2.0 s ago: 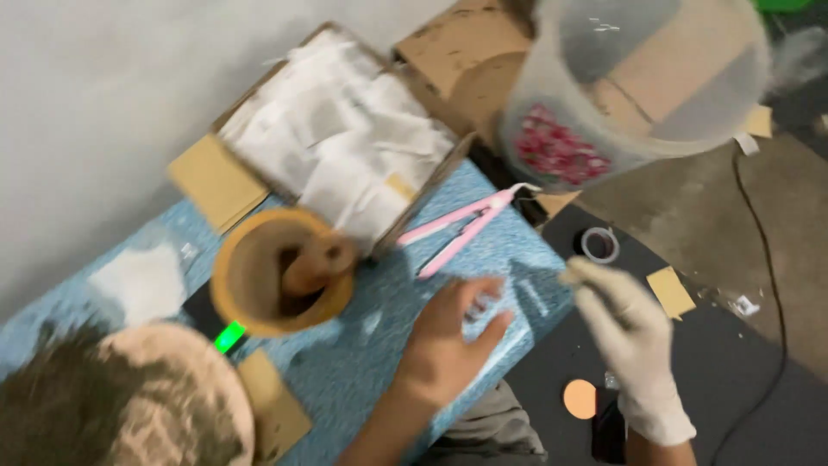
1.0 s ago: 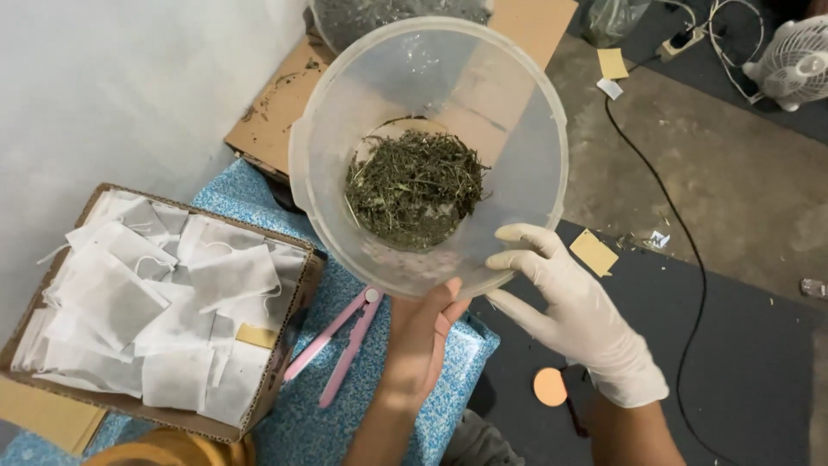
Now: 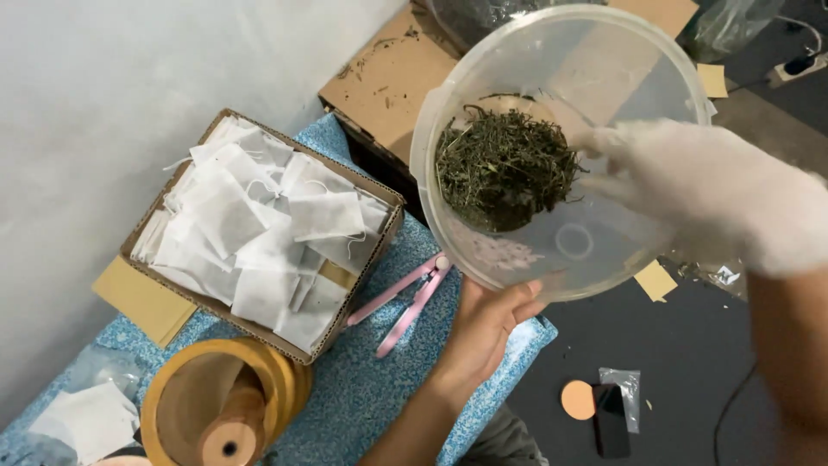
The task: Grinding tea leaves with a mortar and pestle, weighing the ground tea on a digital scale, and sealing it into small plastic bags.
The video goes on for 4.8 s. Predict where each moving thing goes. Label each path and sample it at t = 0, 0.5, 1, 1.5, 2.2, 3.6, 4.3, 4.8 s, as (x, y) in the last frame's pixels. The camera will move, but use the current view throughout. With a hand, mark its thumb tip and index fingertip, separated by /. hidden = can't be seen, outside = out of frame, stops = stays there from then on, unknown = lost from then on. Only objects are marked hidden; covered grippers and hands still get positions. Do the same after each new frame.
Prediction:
translucent plastic bucket with flower print: (556, 155) (564, 161) (565, 165) (565, 161) (583, 162) (586, 164) (588, 165) (595, 169)
left hand: (527, 293)/(506, 242) (544, 297)/(503, 244) (542, 301)/(504, 245) (544, 296)/(503, 241) (542, 292)/(493, 232) (548, 295)/(500, 229) stops
right hand: (598, 183)/(598, 159) (515, 221)/(474, 203) (506, 167)/(485, 164) (497, 132)/(502, 136) (473, 144)/(478, 137) (489, 223)/(504, 181) (477, 219)/(484, 173) (488, 224)/(471, 192)

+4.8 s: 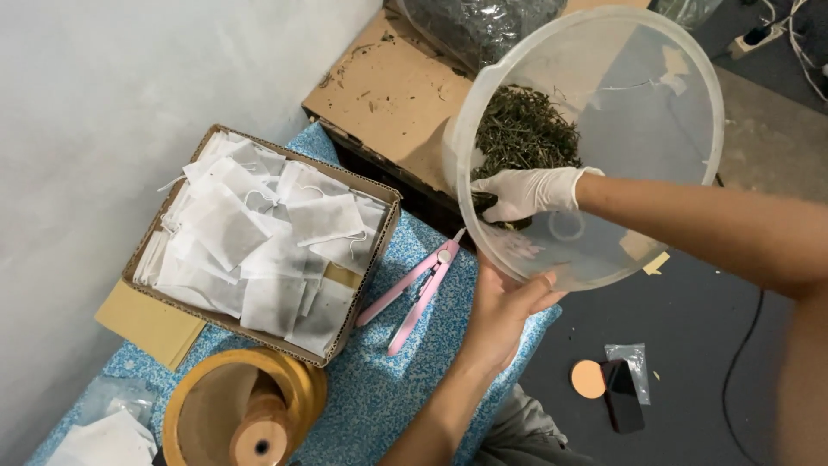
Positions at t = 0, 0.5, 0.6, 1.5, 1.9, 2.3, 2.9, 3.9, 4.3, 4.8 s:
translucent plastic bucket with flower print: (585, 150) (578, 154) (578, 151) (569, 95) (533, 80) (528, 92) (380, 204) hidden hidden hidden
handful of dried tea leaves: hidden (511, 205) (508, 203) (547, 86) (568, 43) (569, 47) (405, 166) outside outside outside
left hand: (553, 283)/(494, 219) (547, 278)/(484, 223) (546, 277)/(483, 220) (546, 180)/(482, 167) (542, 135)/(476, 146) (525, 181)/(460, 174) (443, 384)/(414, 339) outside outside outside
right hand: (485, 218)/(464, 189) (480, 229)/(473, 206) (478, 230)/(472, 210) (533, 82)/(526, 55) (566, 23)/(590, 5) (584, 32)/(569, 21) (420, 133)/(403, 130) outside outside outside

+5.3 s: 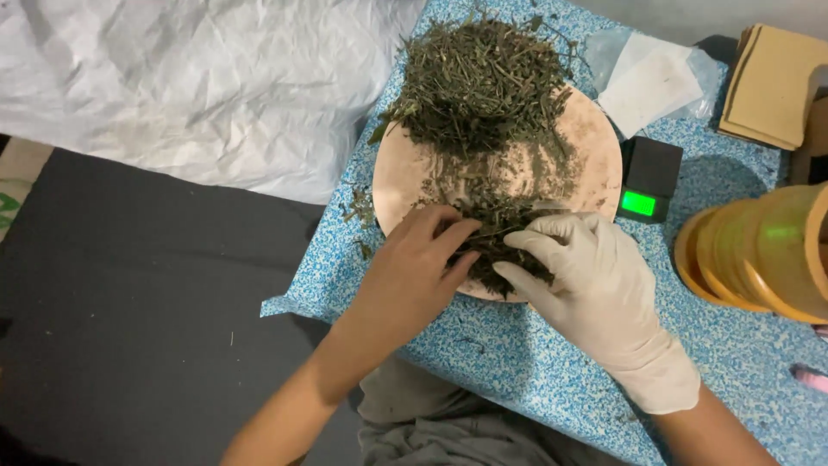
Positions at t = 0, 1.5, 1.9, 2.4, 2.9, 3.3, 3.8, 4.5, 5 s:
handful of dried tea leaves: (498, 243) (489, 244) (499, 244) (483, 228) (497, 232) (490, 235) (490, 232) (471, 217) (471, 217)
left hand: (471, 259)/(476, 225) (449, 252)/(464, 227) (468, 190)/(481, 168) (525, 66)/(541, 29) (486, 129)/(481, 134) (471, 199)/(473, 192) (489, 144)/(484, 142) (478, 47)/outside (476, 46)/outside
right hand: (508, 263)/(519, 233) (528, 236)/(519, 203) (542, 227)/(534, 203) (506, 233)/(512, 219) (551, 143)/(563, 133) (534, 261)/(532, 223) (544, 255)/(544, 239) (524, 162)/(506, 149) (496, 177)/(503, 172)

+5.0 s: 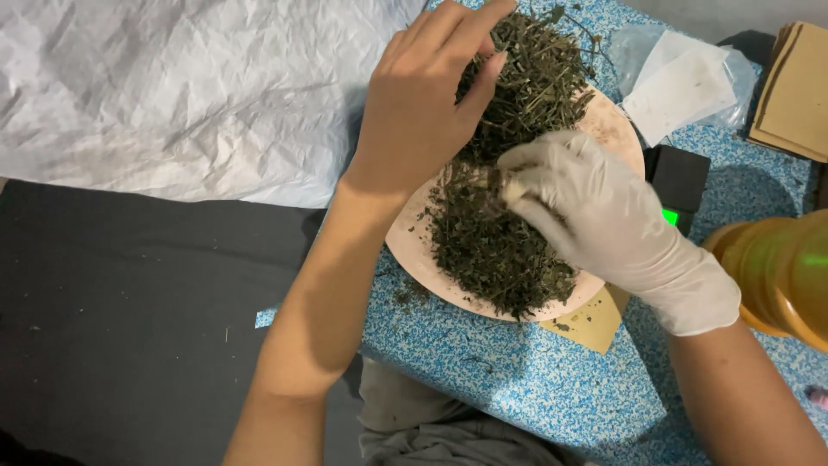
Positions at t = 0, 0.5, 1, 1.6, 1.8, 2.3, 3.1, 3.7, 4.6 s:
left hand: (497, 58)/(513, 2) (486, 43)/outside (485, 43)/outside (475, 32)/outside (475, 34)/outside (473, 37)/outside (473, 32)/(472, 3) (474, 33)/outside (473, 39)/(474, 3)
right hand: (512, 198)/(520, 193) (454, 192)/(428, 191) (441, 203)/(437, 182) (529, 196)/(546, 201) (533, 243)/(532, 226) (545, 162)/(567, 165) (532, 222)/(548, 213) (532, 267)/(531, 254) (560, 278)/(573, 255)

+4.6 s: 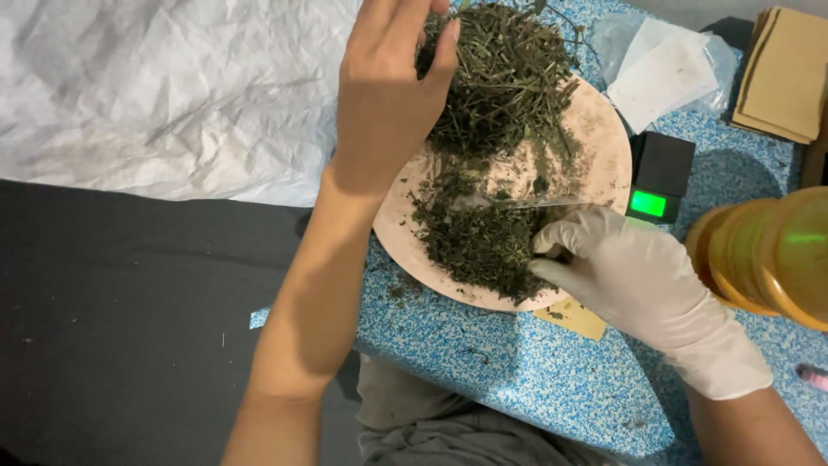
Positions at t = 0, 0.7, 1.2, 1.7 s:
right hand: (545, 266)/(557, 243) (533, 211)/(533, 195) (458, 211)/(455, 211) (505, 156)/(502, 141)

